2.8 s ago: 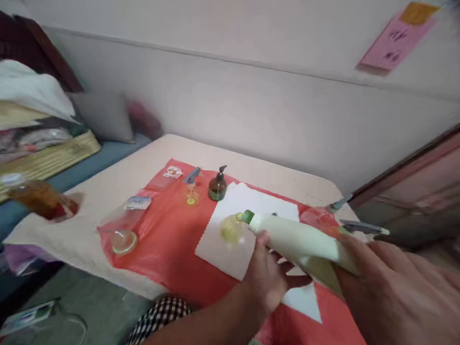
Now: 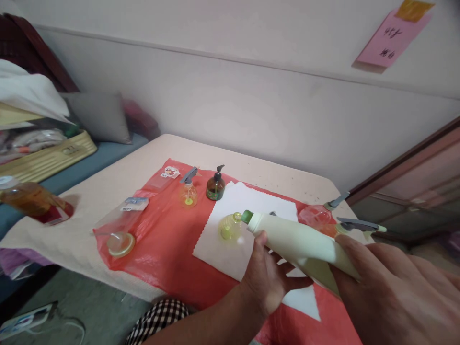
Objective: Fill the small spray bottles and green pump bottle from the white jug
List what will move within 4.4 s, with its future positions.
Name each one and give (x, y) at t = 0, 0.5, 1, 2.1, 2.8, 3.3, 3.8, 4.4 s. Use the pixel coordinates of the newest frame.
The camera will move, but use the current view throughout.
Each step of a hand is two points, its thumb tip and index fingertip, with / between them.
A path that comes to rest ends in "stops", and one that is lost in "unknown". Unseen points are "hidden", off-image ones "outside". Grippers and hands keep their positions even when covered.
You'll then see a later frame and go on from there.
right hand: (347, 262)/(342, 260) (335, 261)/(340, 253) (335, 264)/(337, 252) (337, 262)/(339, 252) (338, 262)/(340, 254) (337, 262)/(340, 249) (334, 261)/(339, 246) (333, 263)/(337, 247)

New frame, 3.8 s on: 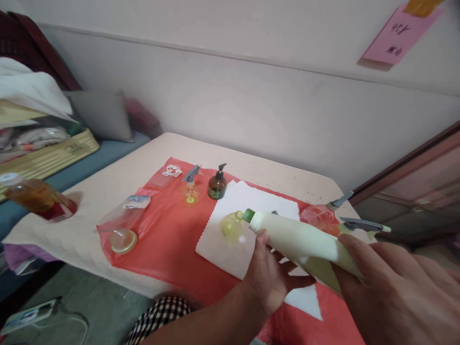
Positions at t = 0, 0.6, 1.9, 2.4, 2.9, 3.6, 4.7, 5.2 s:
white detergent jug with green spout: (306, 248) (306, 248) (306, 249) (308, 250) (337, 248) (257, 195) stops
left hand: (265, 229)/(292, 233) (265, 229)/(292, 233) (264, 229)/(290, 233) (266, 230)/(289, 235) (272, 221)/(273, 218) (229, 207)/(224, 204) (238, 223)/(230, 210) (238, 228)/(231, 210)
right hand: (338, 260)/(343, 245) (336, 262)/(341, 246) (347, 260)/(339, 259) (332, 263)/(340, 254) (364, 237)/(384, 232) (262, 213)/(269, 215) (272, 230)/(272, 221) (270, 224)/(275, 222)

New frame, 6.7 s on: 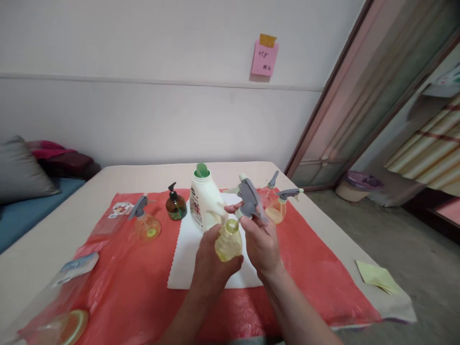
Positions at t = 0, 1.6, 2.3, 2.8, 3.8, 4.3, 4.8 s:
clear yellow spray bottle body: (229, 242) (247, 244) (247, 237) (246, 234) (279, 231) (291, 230) (291, 230)
grey spray head with pale green nozzle: (250, 199) (280, 193) (286, 190) (289, 195) (303, 207) (307, 211) (307, 211)
clear yellow spray bottle body: (148, 227) (148, 227) (148, 227) (148, 227) (148, 227) (148, 227) (177, 236)
grey spray head with orange nozzle: (139, 206) (139, 206) (139, 206) (139, 206) (139, 206) (139, 206) (179, 216)
left hand: (236, 256)/(224, 226) (223, 226)/(254, 245) (235, 231)/(235, 227) (238, 230)/(235, 226) (224, 233)/(222, 237) (167, 223)/(155, 220) unknown
right hand: (240, 217)/(236, 208) (268, 208)/(261, 207) (269, 202)/(255, 203) (272, 202)/(261, 204) unknown

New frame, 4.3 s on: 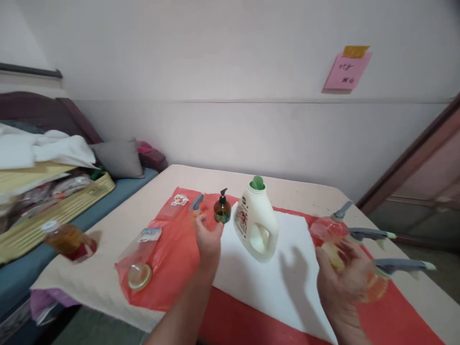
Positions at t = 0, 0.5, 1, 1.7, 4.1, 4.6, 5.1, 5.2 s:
white detergent jug with green spout: (256, 221) (256, 221) (256, 221) (256, 221) (321, 284) (317, 282) (315, 281) (313, 281)
clear yellow spray bottle body: (195, 218) (221, 236) (262, 264) (291, 323) (238, 258) stops
grey spray head with orange nozzle: (196, 202) (230, 220) (292, 251) (342, 235) (285, 240) stops
right hand: (321, 246)/(342, 242) (295, 247)/(304, 237) (277, 256)/(276, 238) (338, 243)/(324, 247) (349, 284)/(345, 276) unknown

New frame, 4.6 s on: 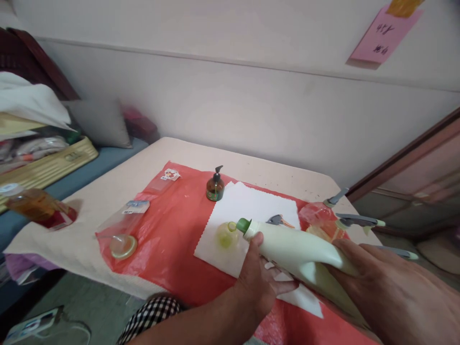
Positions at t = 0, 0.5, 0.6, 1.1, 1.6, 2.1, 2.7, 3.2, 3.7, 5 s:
white detergent jug with green spout: (303, 261) (301, 260) (300, 260) (295, 255) stops
left hand: (256, 235)/(274, 239) (256, 230)/(273, 238) (257, 232)/(274, 239) (255, 234)/(275, 237) (256, 231)/(276, 233) (255, 232)/(276, 233) (255, 231)/(276, 232) (255, 231)/(277, 231) stops

